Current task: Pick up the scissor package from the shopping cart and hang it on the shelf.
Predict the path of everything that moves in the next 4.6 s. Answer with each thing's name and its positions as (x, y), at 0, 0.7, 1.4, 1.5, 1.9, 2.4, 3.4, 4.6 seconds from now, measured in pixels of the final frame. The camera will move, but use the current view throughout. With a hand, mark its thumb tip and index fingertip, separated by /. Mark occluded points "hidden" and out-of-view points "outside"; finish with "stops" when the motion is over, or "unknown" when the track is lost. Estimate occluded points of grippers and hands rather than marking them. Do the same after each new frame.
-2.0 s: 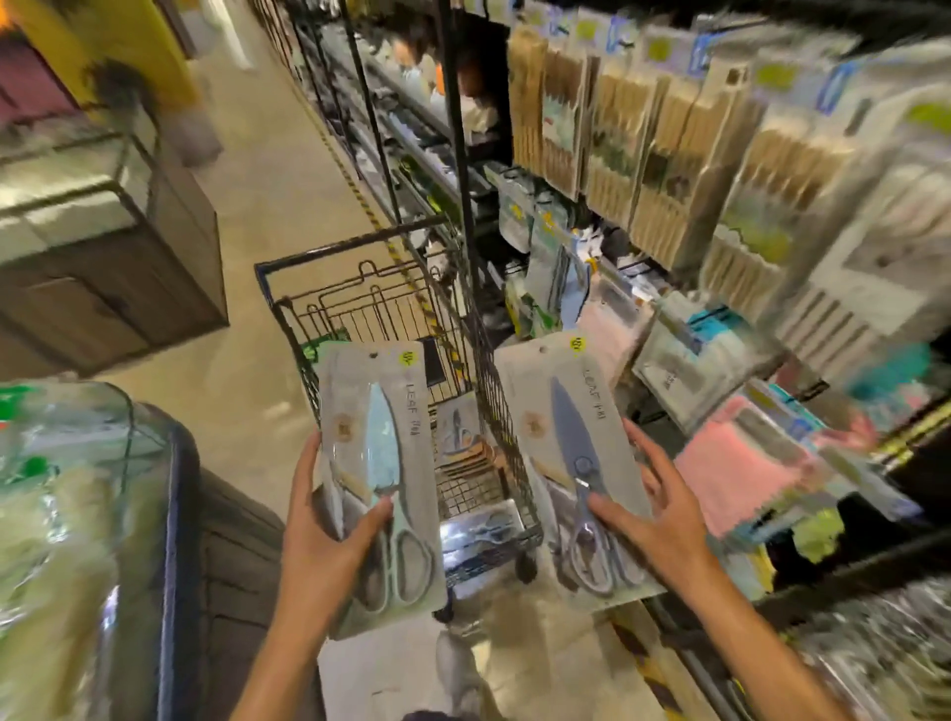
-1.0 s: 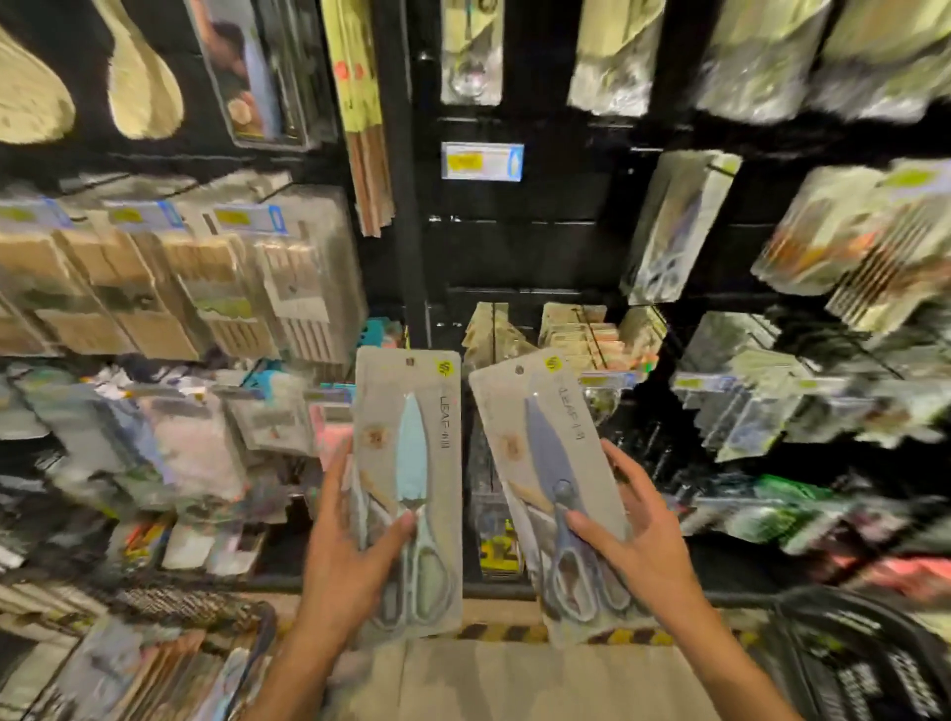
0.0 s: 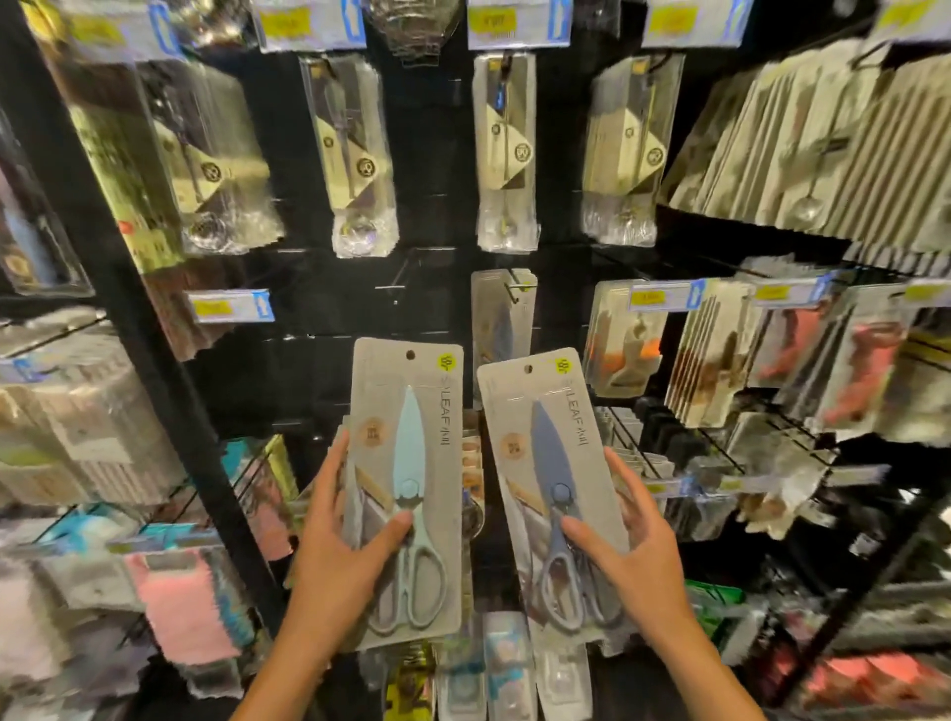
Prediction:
light blue scissors package: (406, 491) (386, 381) (400, 363) (403, 361) (415, 336) (419, 338) (480, 385) (522, 325)
dark blue scissors package: (553, 494) (523, 394) (522, 393) (520, 386) (508, 357) (504, 353) (504, 353) hidden
left hand: (413, 515)/(351, 430) (415, 419)/(365, 350) (421, 407)/(370, 338) (423, 405)/(373, 335) (427, 383)/(377, 315) (428, 385)/(376, 317) (484, 425)/(452, 355) (504, 383)/(476, 329)
right hand: (566, 526)/(603, 453) (533, 414)/(567, 363) (531, 408)/(561, 362) (528, 404)/(559, 358) (512, 376)/(544, 337) (515, 383)/(555, 335) (529, 408)/(543, 361) (517, 373)/(547, 319)

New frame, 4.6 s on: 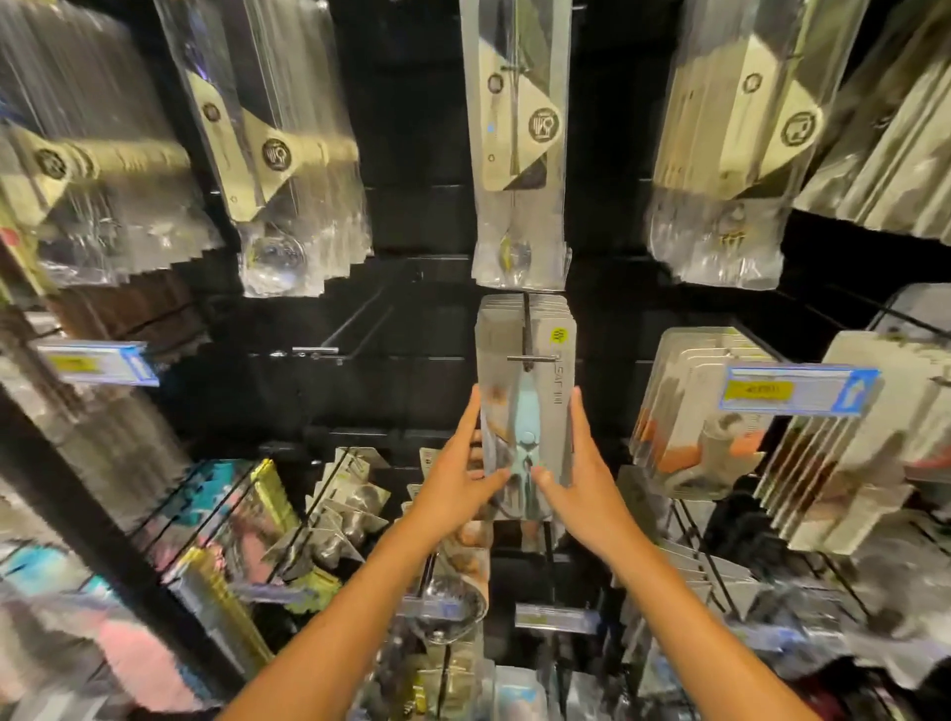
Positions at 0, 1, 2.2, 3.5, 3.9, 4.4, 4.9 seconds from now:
light blue scissors package: (528, 419) (483, 439) stops
left hand: (511, 472)/(477, 388) outside outside outside outside outside outside
right hand: (530, 460)/(580, 385) outside outside outside outside outside outside

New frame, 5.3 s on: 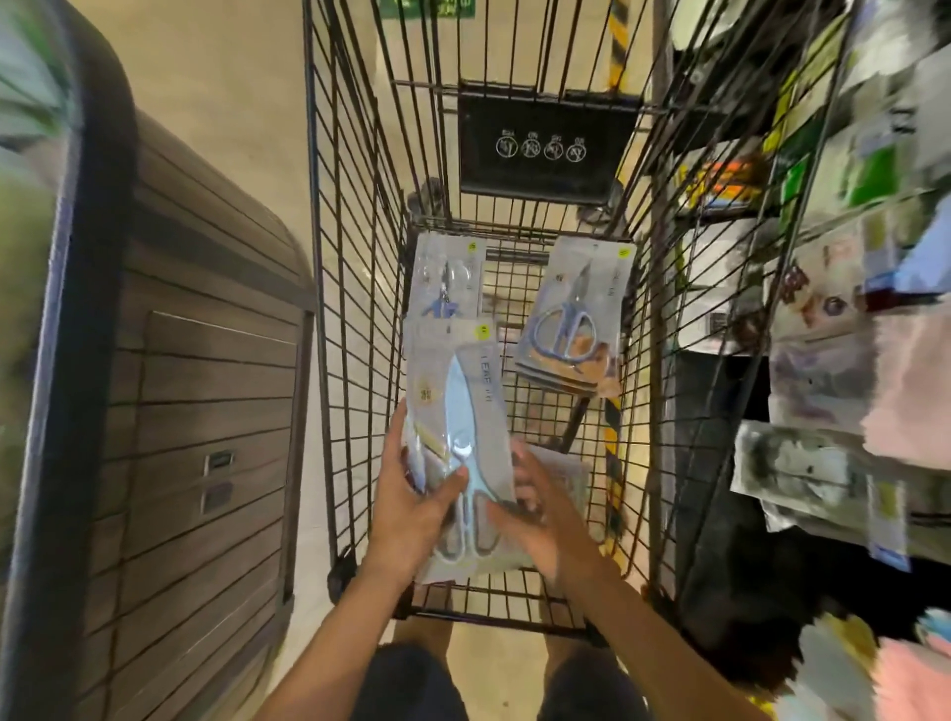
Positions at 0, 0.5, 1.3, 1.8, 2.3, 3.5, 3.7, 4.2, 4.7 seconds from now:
light blue scissors package: (461, 446) (433, 452) (426, 439) (341, 527) outside hidden hidden hidden hidden
dark blue scissors package: (553, 483) (514, 485) (522, 470) (593, 639) hidden hidden hidden hidden hidden
left hand: (465, 475)/(413, 404) (433, 474)/(399, 400) (420, 465)/(375, 362) (315, 641)/(246, 389) unknown
right hand: (485, 504)/(500, 442) (496, 501)/(510, 451) (525, 495)/(540, 427) (604, 700)/(712, 606) unknown

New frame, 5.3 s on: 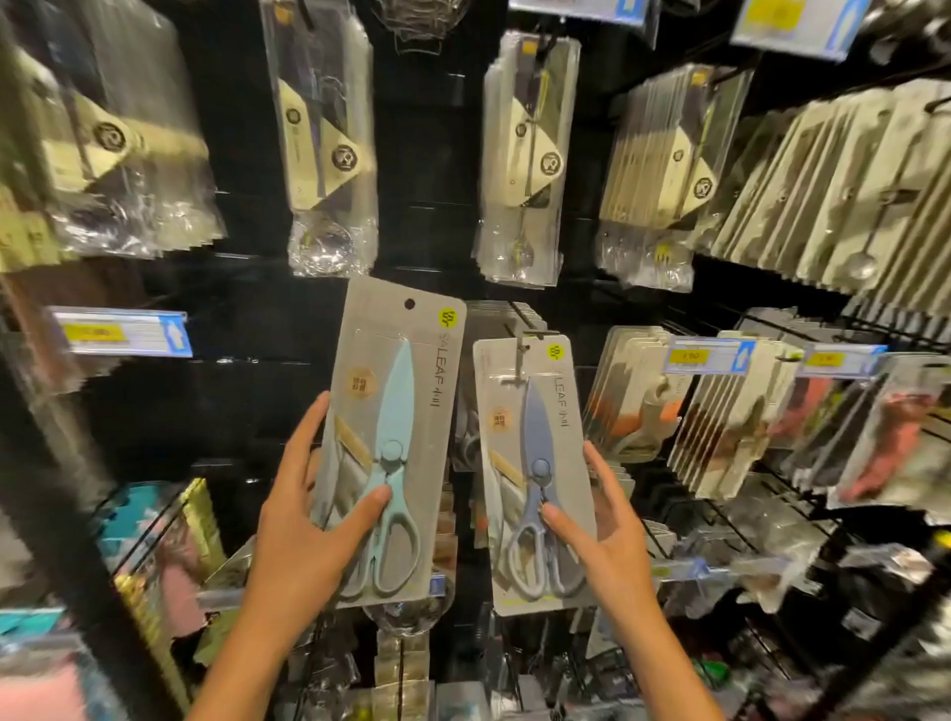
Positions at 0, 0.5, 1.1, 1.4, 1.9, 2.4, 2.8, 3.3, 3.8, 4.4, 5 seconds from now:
light blue scissors package: (389, 446) (388, 420) (391, 433) (434, 456) (501, 477) (516, 472) (514, 460) (510, 404) (518, 398) hidden hidden
dark blue scissors package: (533, 473) (509, 427) (510, 323) (510, 323) (510, 323) (510, 323) (510, 323) hidden hidden hidden hidden
left hand: (391, 495)/(329, 397) (386, 473)/(330, 375) (388, 488)/(331, 391) (434, 515)/(378, 416) (503, 525)/(457, 416) (522, 516)/(470, 411) (522, 504)/(470, 409) (501, 448)/(472, 383) (402, 564)/(393, 507) outside unknown
right hand: (547, 511)/(584, 445) (514, 456)/(556, 406) (491, 455)/(504, 408) (489, 466)/(505, 406) (551, 482)/(564, 429) (567, 470)/(575, 421) (561, 466)/(565, 422) (517, 439)/(557, 383) (463, 528)/(451, 491) outside outside

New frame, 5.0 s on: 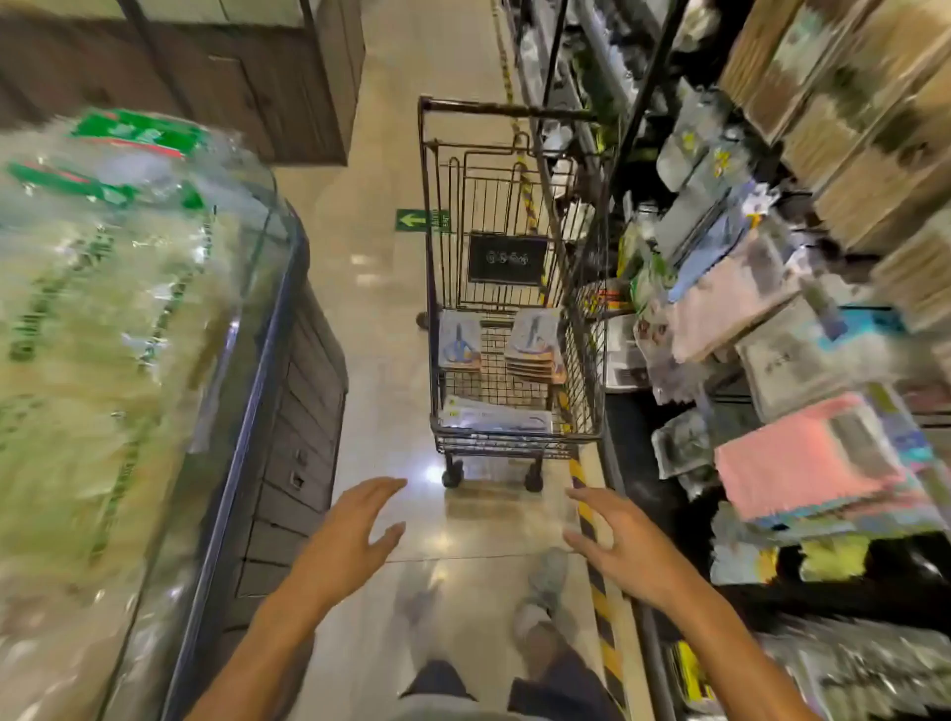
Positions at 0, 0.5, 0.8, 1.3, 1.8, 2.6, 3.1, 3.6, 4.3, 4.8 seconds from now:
dark blue scissors package: (496, 419) (496, 419) (496, 419) (496, 419) (496, 419) (504, 380) (487, 373) (468, 372) (482, 310) (519, 247)
light blue scissors package: hidden hidden hidden hidden hidden (468, 373) (468, 373) (503, 413) (529, 325) (625, 263)
left hand: (402, 525)/(404, 482) (483, 415)/(471, 388) (486, 399)/(480, 374) (477, 389)/(476, 375) (487, 410)/(485, 410) (497, 380)/(486, 368) (488, 375)/(471, 353) (469, 375)/(455, 349) (481, 315)/(465, 281) (513, 251)/(501, 208)
right hand: (566, 533)/(567, 492) (571, 410)/(566, 388) (561, 395)/(556, 377) (540, 393)/(536, 390) (514, 420)/(513, 405) (521, 385)/(522, 366) (517, 395)/(512, 377) (500, 428)/(513, 410) (528, 360)/(538, 327) (609, 313)/(654, 280)

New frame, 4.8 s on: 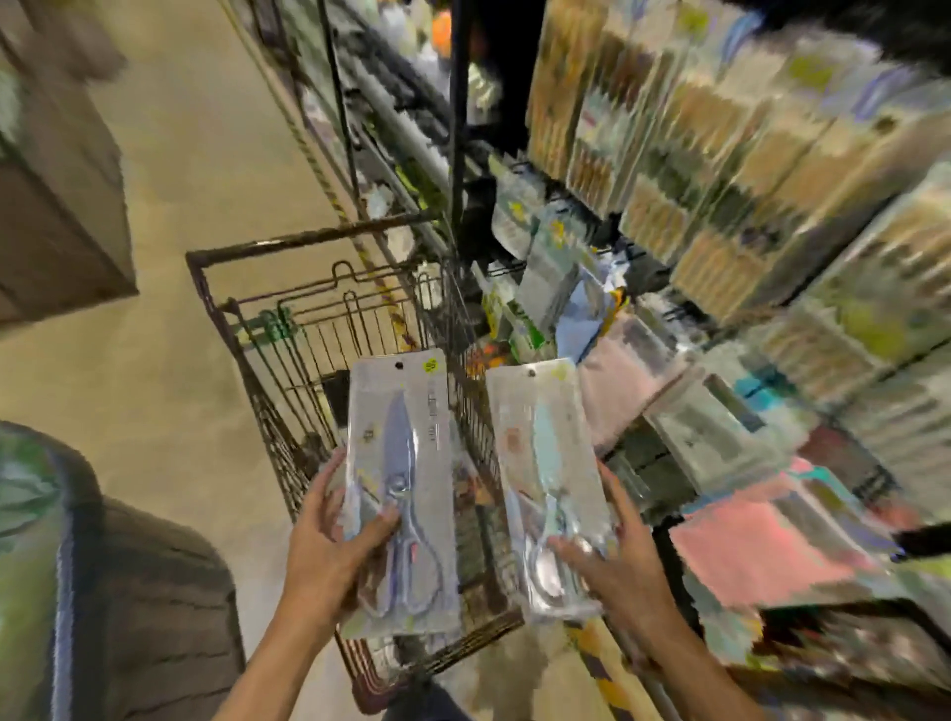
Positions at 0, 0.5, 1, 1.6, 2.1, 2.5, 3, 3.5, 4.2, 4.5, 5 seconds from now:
dark blue scissors package: (400, 491) (651, 612) outside hidden hidden hidden hidden hidden hidden hidden hidden
light blue scissors package: (548, 488) outside hidden hidden hidden hidden hidden hidden hidden hidden hidden
left hand: (394, 515)/(353, 451) (663, 661)/(597, 543) outside unknown
right hand: (548, 542)/(581, 467) outside/(912, 636) outside unknown

